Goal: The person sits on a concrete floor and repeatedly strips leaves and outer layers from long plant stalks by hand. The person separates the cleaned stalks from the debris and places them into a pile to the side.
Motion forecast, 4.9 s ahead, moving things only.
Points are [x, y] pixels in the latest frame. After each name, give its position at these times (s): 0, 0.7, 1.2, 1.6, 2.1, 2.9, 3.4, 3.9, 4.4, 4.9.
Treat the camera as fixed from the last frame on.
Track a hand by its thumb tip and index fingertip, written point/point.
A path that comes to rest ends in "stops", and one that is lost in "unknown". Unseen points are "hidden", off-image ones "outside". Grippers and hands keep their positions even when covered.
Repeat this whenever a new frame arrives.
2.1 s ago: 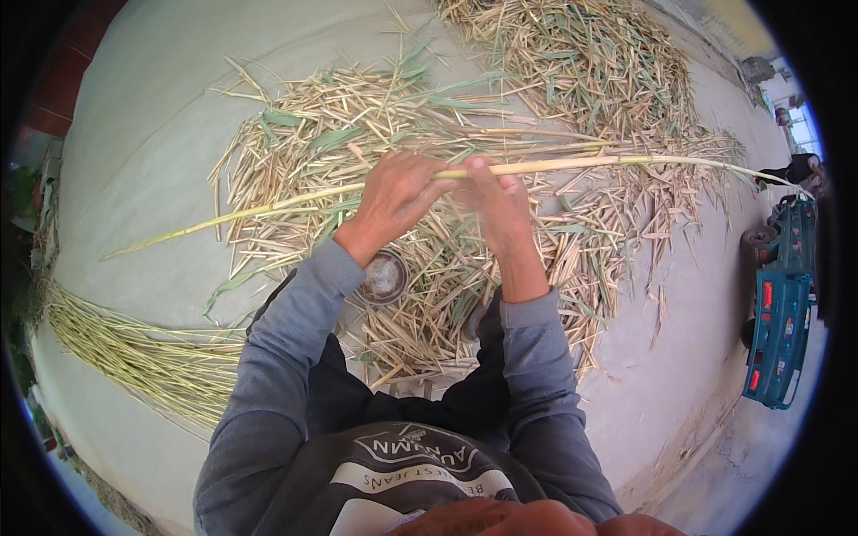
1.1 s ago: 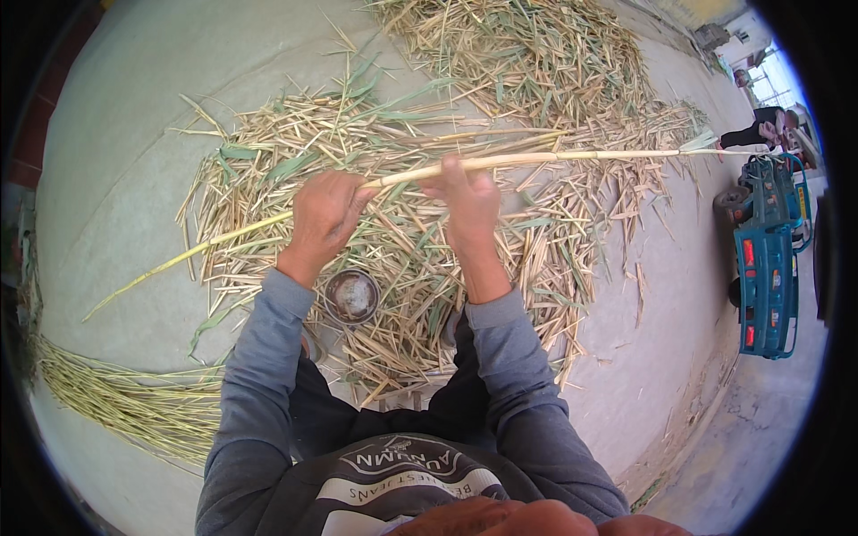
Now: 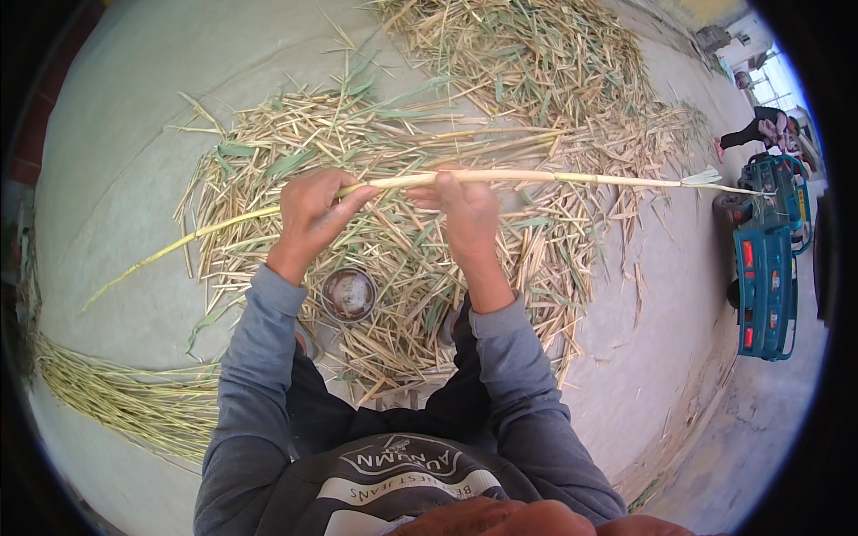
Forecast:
long yellow-green stalk: [395, 182] [374, 178] [361, 190] [383, 189] [388, 186] [417, 184] [407, 194] [381, 207] [381, 221] [364, 222]
left hand: [374, 193]/[356, 190] [339, 191]/[322, 195] [337, 207]/[317, 198] [375, 199]/[362, 198] [368, 202]/[360, 197] [316, 219]/[305, 216] [314, 227]/[302, 231] [363, 213]/[362, 214] [362, 232]/[350, 235] [345, 235]/[329, 241]
right hand: [440, 171]/[431, 169] [478, 196]/[480, 187] [531, 165]/[528, 154] [435, 169]/[427, 163] [447, 161]/[440, 161] [482, 185]/[473, 190] [543, 182]/[533, 167] [432, 189]/[427, 182] [425, 205]/[417, 202] [458, 217]/[472, 205]

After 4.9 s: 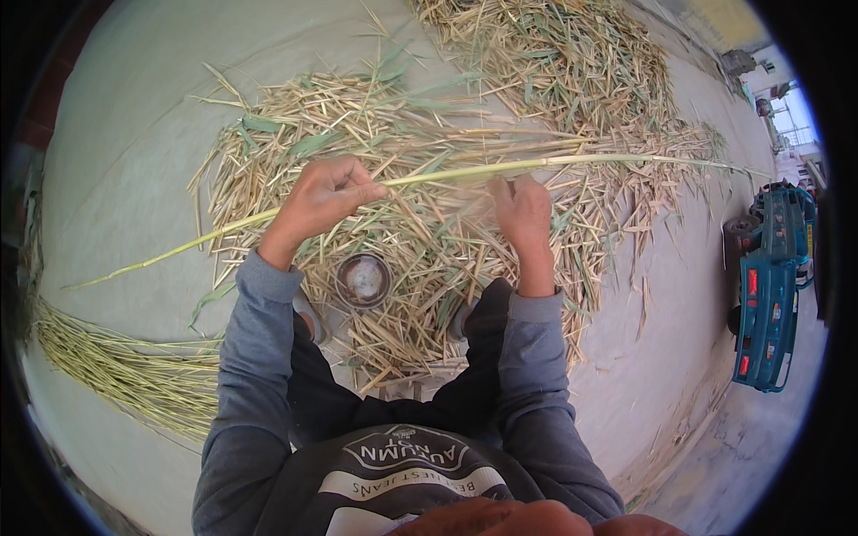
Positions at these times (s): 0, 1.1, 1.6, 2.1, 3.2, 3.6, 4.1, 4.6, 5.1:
long yellow-green stalk: [402, 181] [415, 190] [403, 207] [409, 198] [456, 195] [398, 159] [405, 200] [424, 195] [421, 188]
left hand: [382, 192]/[363, 198] [409, 202]/[393, 196] [384, 211]/[375, 213] [371, 206]/[357, 209] [378, 207]/[367, 209] [370, 182]/[356, 185] [389, 207]/[374, 204] [417, 196]/[409, 188] [427, 201]/[421, 188]
right hand: [491, 192]/[505, 183] [523, 169]/[516, 167] [495, 199]/[490, 196] [561, 183]/[557, 165] [530, 179]/[506, 196] [512, 204]/[502, 216] [530, 180]/[525, 171] [497, 176]/[488, 177] [495, 171]/[483, 175]

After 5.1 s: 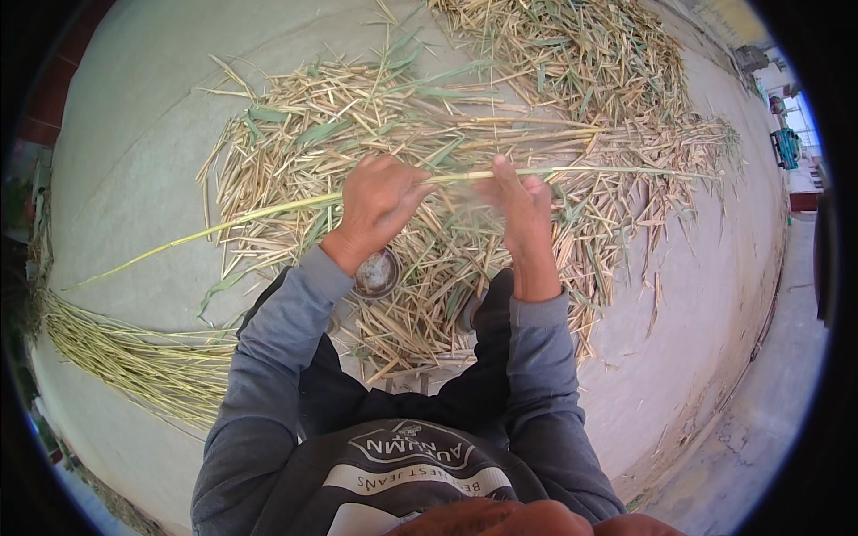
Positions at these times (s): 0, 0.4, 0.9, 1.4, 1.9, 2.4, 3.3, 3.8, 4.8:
long yellow-green stalk: [422, 181] [423, 190] [412, 190] [431, 179] [428, 182] [415, 189] [413, 190] [392, 205] [362, 215]
left hand: [429, 193]/[422, 179] [414, 184]/[405, 183] [402, 177]/[395, 163] [417, 188]/[406, 186] [395, 185]/[391, 188] [393, 197]/[384, 200] [384, 199]/[375, 202] [379, 215]/[368, 218] [342, 149]/[326, 143]
right hand: [497, 158]/[486, 169] [482, 165]/[477, 170] [486, 166]/[479, 162] [495, 154]/[485, 160] [458, 180]/[452, 187] [548, 162]/[541, 149] [516, 158]/[508, 151] [521, 183]/[509, 177] [486, 175]/[466, 184]

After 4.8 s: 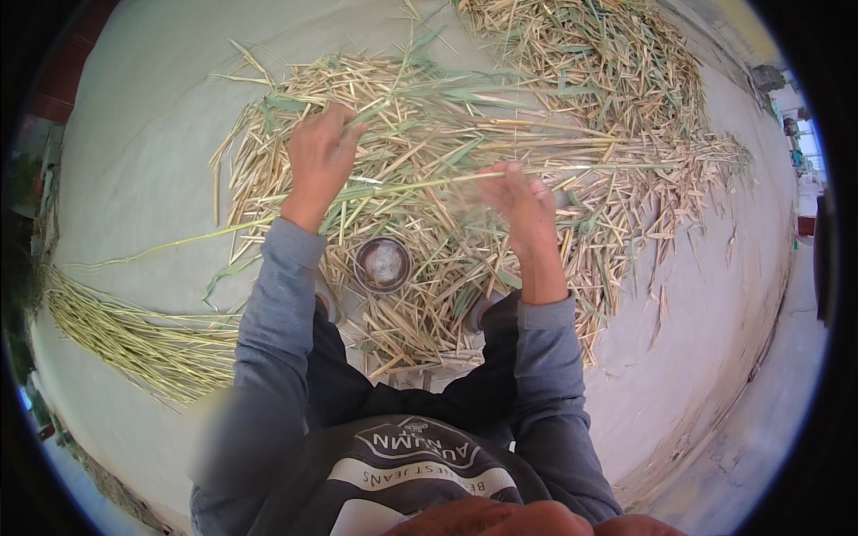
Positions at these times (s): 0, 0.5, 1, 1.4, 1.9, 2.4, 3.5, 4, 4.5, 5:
long yellow-green stalk: [389, 190] [436, 181] [430, 183] [419, 186] [398, 166] [407, 181] [415, 185] [419, 192] stops
left hand: [374, 124]/[358, 118] [442, 185]/[429, 185] [444, 184]/[430, 181] [420, 191]/[409, 186] [408, 168]/[400, 173] [422, 185]/[407, 185] [436, 187]/[423, 186] [445, 190]/[436, 189] [445, 193]/[432, 191] [438, 193]/[426, 189]
right hand: [512, 161]/[492, 167] [513, 162]/[506, 164] [517, 157]/[512, 172] [551, 159]/[541, 164] [551, 194]/[563, 188] [547, 157]/[542, 157] [529, 185]/[538, 175] [515, 197]/[517, 193] [543, 167]/[536, 161] [533, 153]/[528, 172]

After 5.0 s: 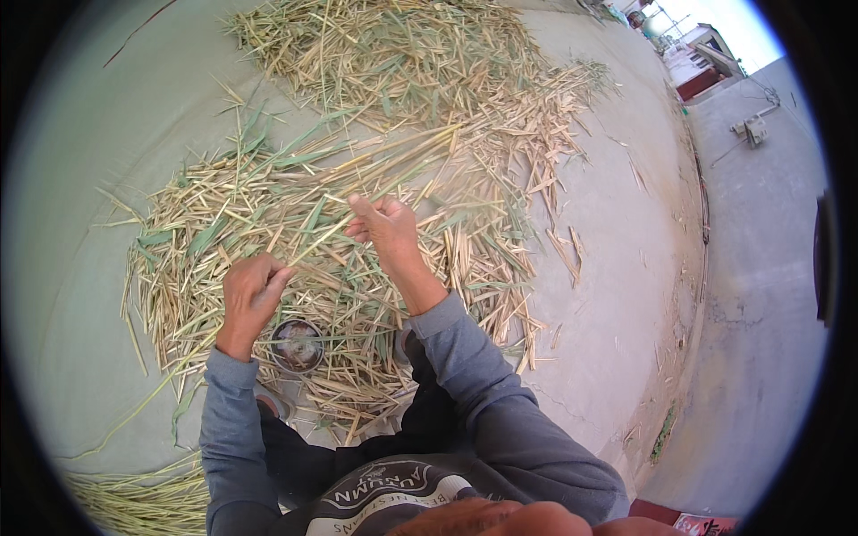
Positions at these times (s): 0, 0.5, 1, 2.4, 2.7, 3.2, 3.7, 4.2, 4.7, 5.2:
long yellow-green stalk: [271, 284] [270, 279] [267, 277] [265, 266] [265, 275] [248, 282] [261, 278] [213, 318] [151, 432] hidden
left hand: [290, 273]/[279, 274] [283, 272]/[277, 273] [291, 264]/[285, 269] [277, 265]/[270, 263] [284, 266]/[275, 266] [271, 272]/[263, 273] [269, 278]/[261, 278] [249, 297]/[240, 294] [187, 414]/[183, 406] [236, 526]/[235, 519]
right hand: [352, 196]/[359, 213] [361, 207]/[363, 235] [382, 235]/[389, 235] [330, 206]/[326, 215] [328, 208]/[332, 220] [443, 173]/[436, 180] [345, 195]/[346, 208] [470, 168]/[457, 175] [422, 171]/[414, 173] [431, 239]/[434, 235]

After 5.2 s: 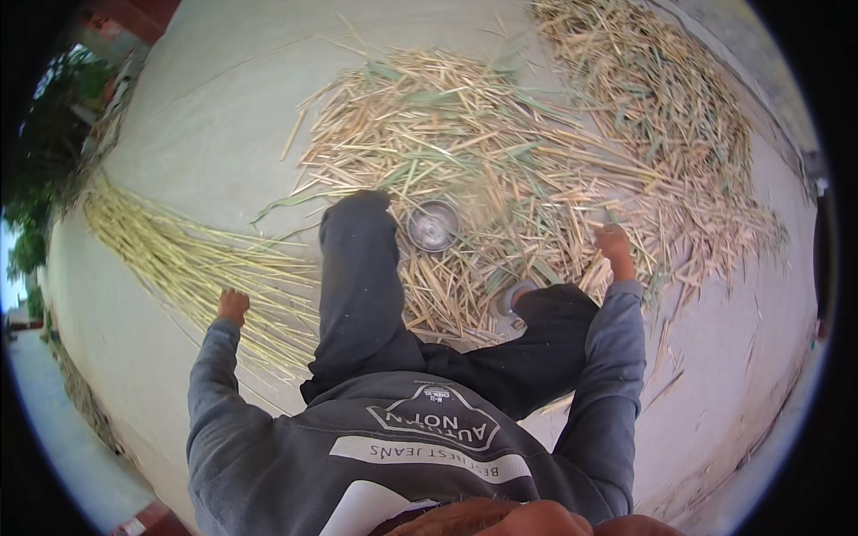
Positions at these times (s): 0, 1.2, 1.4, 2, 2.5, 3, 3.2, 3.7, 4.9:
tan stalk with dry sheaths: hidden hidden hidden hidden hidden [647, 179] [655, 180] [695, 178] [565, 129]
left hand: [239, 309]/[244, 304] [323, 242]/[321, 243] [363, 203]/[365, 200] [423, 180]/[432, 167] [440, 203]/[442, 200] [413, 145]/[417, 138] [422, 214]/[425, 211] [425, 243]/[425, 241] [479, 130]/[467, 120]
right hand: [592, 235]/[596, 235] [554, 266]/[560, 261] [498, 223]/[501, 202] [570, 288]/[570, 277] [550, 179]/[552, 178] [572, 208]/[576, 211] [589, 206]/[591, 209] [673, 211]/[667, 206] [524, 117]/[518, 126]

